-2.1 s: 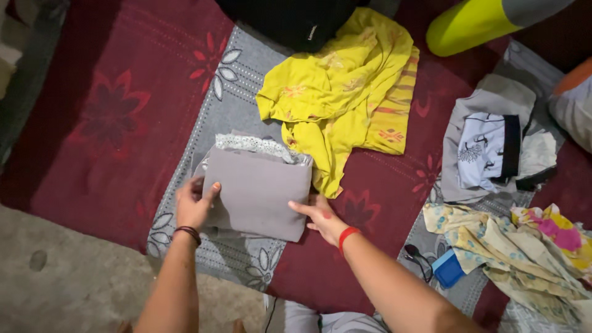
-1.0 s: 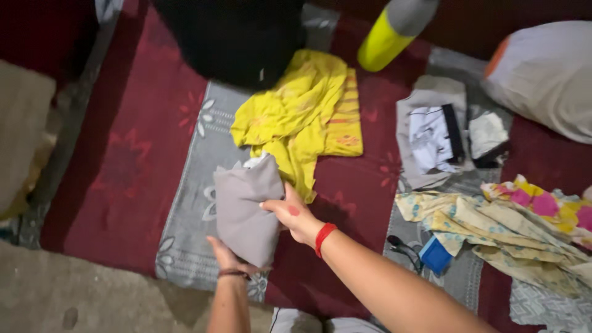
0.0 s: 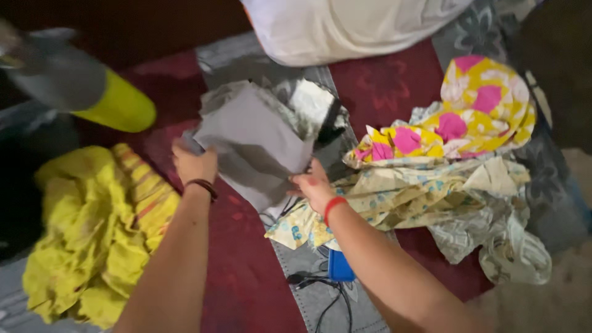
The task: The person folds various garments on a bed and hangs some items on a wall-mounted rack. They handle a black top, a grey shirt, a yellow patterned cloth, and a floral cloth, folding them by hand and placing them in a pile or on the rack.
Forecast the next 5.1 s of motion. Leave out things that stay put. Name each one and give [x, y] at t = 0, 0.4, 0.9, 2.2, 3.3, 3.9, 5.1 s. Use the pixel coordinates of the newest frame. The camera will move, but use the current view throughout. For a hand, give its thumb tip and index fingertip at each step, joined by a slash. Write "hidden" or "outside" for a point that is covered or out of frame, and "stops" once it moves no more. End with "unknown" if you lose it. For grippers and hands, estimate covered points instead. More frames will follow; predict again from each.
folded grey garment with lace trim: [252, 148] [261, 133] hidden hidden hidden hidden hidden
cream cloth with blue flowers: [426, 185] [426, 185] [426, 185] outside [73, 278] [180, 327] [127, 262]
left hand: [212, 143]/[173, 137] [304, 146]/[286, 120] [349, 196]/[345, 163] outside outside [47, 282]/[63, 264] outside
right hand: [291, 177]/[299, 157] [335, 188]/[337, 172] [401, 196]/[401, 191] [307, 314]/[287, 289] [293, 152]/[260, 148] unknown

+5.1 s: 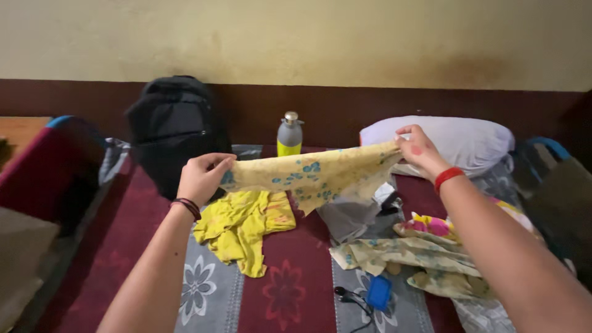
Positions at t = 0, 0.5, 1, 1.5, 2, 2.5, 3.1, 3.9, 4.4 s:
cream cloth with blue flowers: [314, 176] [288, 181] [289, 190] [301, 191] [299, 207] [299, 199] [277, 200] [300, 214] [305, 242]
left hand: [225, 161]/[230, 157] [201, 163]/[204, 147] [199, 197]/[192, 184] [189, 151]/[193, 157] [296, 135]/[295, 144] [268, 231]/[262, 190] [234, 188]/[220, 178] [240, 201]/[239, 201] [264, 222]/[266, 219]
right hand: [396, 139]/[399, 134] [372, 127]/[385, 115] [384, 165]/[373, 164] [402, 121]/[389, 131] [304, 145]/[289, 150] [320, 154]/[312, 152] [336, 164]/[326, 158] [345, 174]/[333, 176] [334, 203]/[325, 208]

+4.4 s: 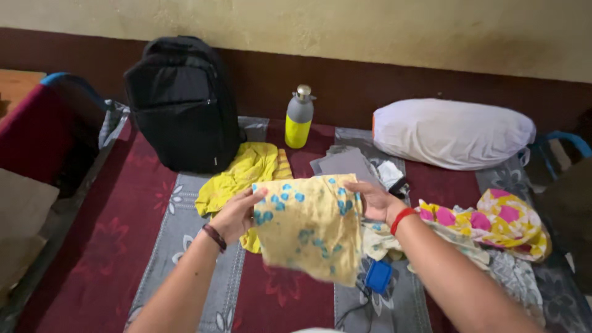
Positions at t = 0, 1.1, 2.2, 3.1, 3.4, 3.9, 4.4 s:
cream cloth with blue flowers: [310, 225] [296, 221] [301, 243] [300, 254] stops
cream cloth with blue flowers: [388, 242] [388, 242] [388, 242] [426, 193] [400, 189] [322, 212] [289, 259]
left hand: [270, 202]/[271, 199] [270, 199]/[264, 194] [292, 251]/[284, 235] [373, 189]/[375, 187] [309, 143]/[306, 139] [311, 191]/[299, 181] [248, 188]/[237, 188]
right hand: [344, 187]/[333, 191] [336, 224]/[302, 216] [334, 243]/[333, 228] [417, 221]/[419, 206] [433, 229]/[428, 211] [326, 203]/[320, 180] [345, 185]/[357, 174]

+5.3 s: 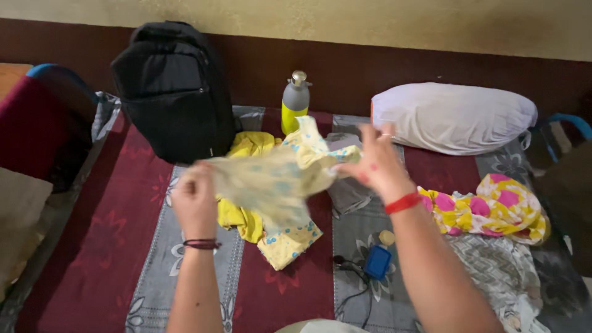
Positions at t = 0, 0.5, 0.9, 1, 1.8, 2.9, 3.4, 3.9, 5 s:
cream cloth with blue flowers: [273, 180] [248, 216] [253, 205] [256, 204] [254, 215] [248, 216] [271, 227] [295, 210] [291, 171]
left hand: [202, 167]/[210, 175] [303, 210]/[295, 205] [309, 221]/[305, 215] [310, 220]/[309, 212] [307, 187]/[301, 192] [285, 200]/[293, 181] [290, 224]/[268, 214] [222, 230]/[222, 208] [201, 131]/[204, 130]
right hand: [337, 166]/[363, 129] [330, 191]/[319, 176] [322, 208]/[317, 189] [324, 212]/[320, 190] [318, 182]/[312, 177] [312, 178]/[302, 176] [324, 168]/[313, 163] [383, 141]/[377, 140] [380, 116]/[373, 118]

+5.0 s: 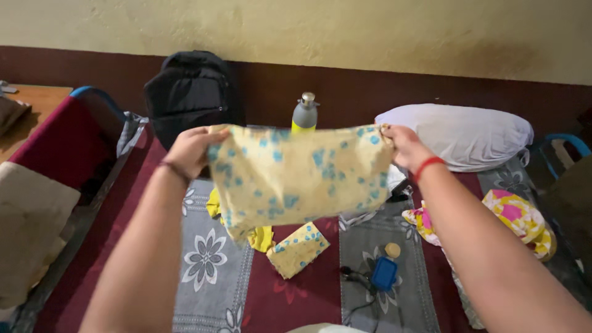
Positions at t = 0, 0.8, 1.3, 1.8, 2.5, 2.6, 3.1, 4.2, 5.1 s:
cream cloth with blue flowers: [301, 176] [288, 190] [298, 182] [284, 168] [322, 206] [326, 231] [316, 204] [302, 253] [297, 249]
left hand: [223, 136]/[226, 136] [291, 129]/[282, 118] [276, 162]/[267, 159] [264, 133]/[263, 119] [279, 176]/[297, 181] [274, 182]/[300, 197] [293, 196]/[276, 172] [300, 282]/[299, 279] [292, 265]/[305, 245]
right hand: [382, 128]/[375, 129] [296, 135]/[289, 128] [329, 120]/[322, 120] [345, 118]/[341, 118] [367, 160]/[336, 177] [362, 179]/[345, 187] [344, 193]/[357, 167] [336, 256]/[330, 255] [317, 240]/[327, 238]

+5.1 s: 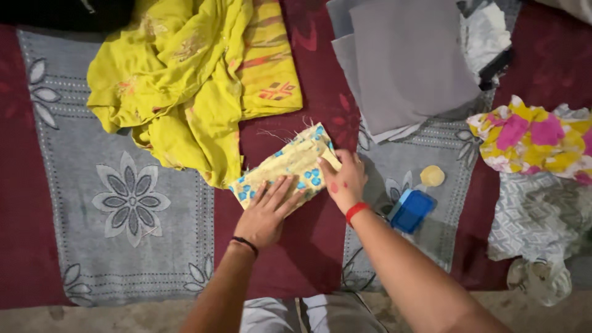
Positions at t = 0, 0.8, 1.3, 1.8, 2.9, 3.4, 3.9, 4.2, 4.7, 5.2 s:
cream cloth with blue flowers: [285, 169] [277, 160] [277, 160] [277, 160] [277, 160] [277, 160] [277, 160] [277, 160] [277, 160] hidden
yellow and pink floral garment: [536, 141] [536, 141] [536, 141] outside hidden hidden hidden hidden hidden hidden
left hand: [280, 214]/[302, 188] [379, 219]/[375, 204] [470, 184]/[471, 160] [528, 144]/[530, 145] unknown
right hand: [319, 161]/[334, 156] [421, 203]/[427, 193] [524, 214]/[532, 205] [575, 208]/[538, 200] unknown

